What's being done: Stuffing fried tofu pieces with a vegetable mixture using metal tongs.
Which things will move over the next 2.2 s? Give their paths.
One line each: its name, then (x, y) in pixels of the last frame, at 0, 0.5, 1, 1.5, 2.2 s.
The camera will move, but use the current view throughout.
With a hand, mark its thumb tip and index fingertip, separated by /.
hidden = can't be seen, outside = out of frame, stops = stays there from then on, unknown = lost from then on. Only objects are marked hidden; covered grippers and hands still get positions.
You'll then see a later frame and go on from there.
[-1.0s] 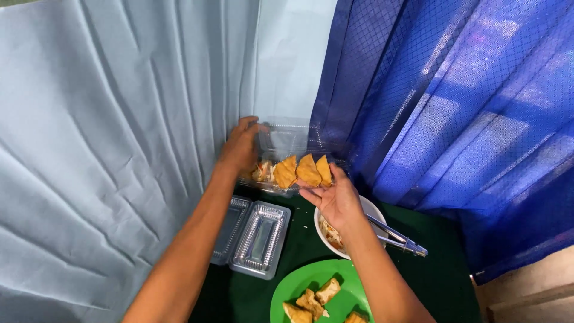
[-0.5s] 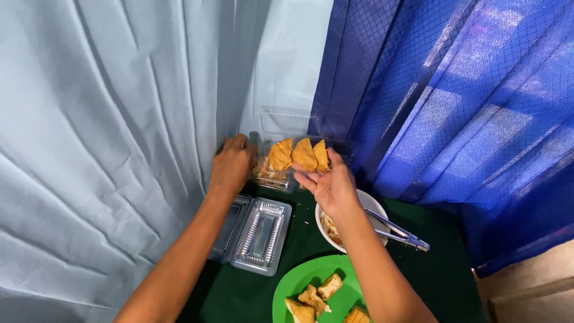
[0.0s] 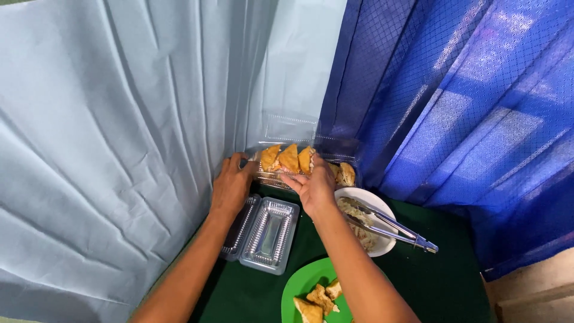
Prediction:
left hand: (248, 175)/(255, 169) (259, 180)/(255, 166) (254, 169)/(243, 158) (258, 169)/(248, 155) (258, 168)/(247, 154)
right hand: (316, 155)/(310, 158) (312, 157)/(309, 160) (314, 164)/(312, 166) (308, 164)/(314, 162) (305, 165)/(311, 159)

